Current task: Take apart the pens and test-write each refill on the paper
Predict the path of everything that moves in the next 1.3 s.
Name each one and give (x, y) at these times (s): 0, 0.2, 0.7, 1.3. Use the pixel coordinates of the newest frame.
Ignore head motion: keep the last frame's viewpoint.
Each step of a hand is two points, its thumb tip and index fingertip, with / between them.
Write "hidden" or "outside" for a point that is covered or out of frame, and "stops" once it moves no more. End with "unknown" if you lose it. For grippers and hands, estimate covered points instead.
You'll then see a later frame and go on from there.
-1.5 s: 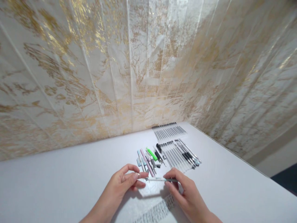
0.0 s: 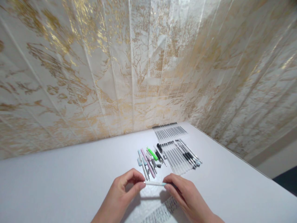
left hand: (145, 183)/(143, 187) (146, 183)/(144, 188) (147, 181)/(143, 195) (146, 183)/(143, 185)
right hand: (166, 185)/(165, 190) (166, 183)/(167, 196) (170, 188)/(167, 191) (170, 182)/(172, 192)

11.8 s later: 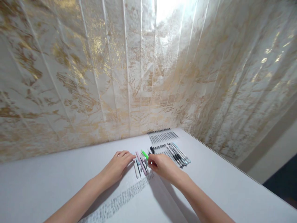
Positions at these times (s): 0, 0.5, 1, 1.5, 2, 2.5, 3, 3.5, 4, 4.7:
white pen barrel with light-blue end: (135, 168) (114, 167) (134, 165) (164, 141) (158, 152) (149, 159) (150, 159) (150, 160) (149, 162) (157, 149)
black ink refill: (139, 169) (139, 169) (139, 169) (136, 165) (117, 167) (123, 172) (124, 172) (124, 172) (130, 171) (130, 170)
small grey pen tip: hidden hidden hidden hidden (135, 184) (135, 184) (135, 184) (135, 184) (135, 184) (139, 177)
left hand: (122, 165)/(137, 160) (115, 172)/(113, 171) (136, 169)/(132, 169) (138, 170)/(135, 165) (109, 173)/(111, 176) (114, 176)/(114, 182) (116, 176)/(115, 181) (116, 176)/(115, 181) (122, 174)/(121, 180) (139, 179)/(144, 179)
right hand: (153, 164)/(149, 166) (149, 168)/(144, 169) (146, 164)/(143, 166) (170, 145)/(167, 146) (163, 151)/(159, 153) (155, 157)/(151, 160) (156, 157)/(152, 160) (156, 156)/(153, 159) (152, 161)/(149, 164) (160, 152)/(160, 154)

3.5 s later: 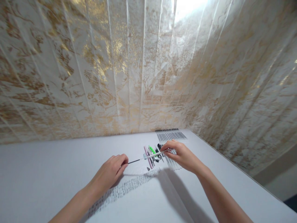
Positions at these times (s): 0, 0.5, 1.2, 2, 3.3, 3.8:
white pen barrel with light-blue end: (158, 154) (157, 156) (165, 144) (152, 156) (146, 161) (145, 158)
black ink refill: (134, 162) (139, 161) (139, 161) (140, 160) hidden hidden
small grey pen tip: (148, 168) (148, 168) (148, 167) (134, 159) (133, 159) (132, 156)
left hand: (127, 164)/(125, 168) (132, 163)/(131, 168) (146, 170)/(150, 172) (135, 163)/(134, 164) (133, 163)/(133, 166) (132, 158)/(134, 170)
right hand: (164, 151)/(161, 154) (160, 156)/(157, 157) (168, 148)/(168, 149) (160, 157)/(156, 158) (151, 160)/(150, 161) (150, 157)/(153, 159)

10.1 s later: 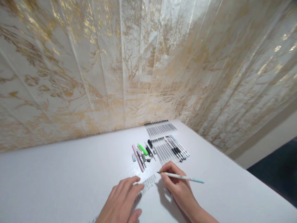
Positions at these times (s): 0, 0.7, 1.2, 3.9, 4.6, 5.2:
white pen barrel with light-blue end: (183, 177) (182, 177) (172, 193) (189, 150) stops
small grey pen tip: (159, 172) (155, 178) (146, 203) hidden hidden hidden
translucent light-blue pen cap: (134, 157) (135, 185) (136, 208) hidden hidden hidden
pink pen barrel: (138, 158) (138, 158) (138, 158) (138, 158) (150, 137) (153, 165)
black ink refill: (142, 160) (142, 160) (142, 160) (142, 160) (142, 160) (127, 160)
white paper sheet with scribbles: (148, 208) (148, 208) (148, 208) (132, 211) (136, 213) (136, 213)
left hand: (135, 194)/(142, 180) (135, 185)/(138, 176) (137, 210)/(137, 196) outside/(150, 207) (131, 183)/(132, 180) (117, 170)/(118, 170)
right hand: (161, 173)/(162, 176) (163, 179)/(162, 178) (156, 197)/(157, 199) (144, 156)/(144, 155) (146, 145)/(146, 144) (159, 170)/(149, 161)

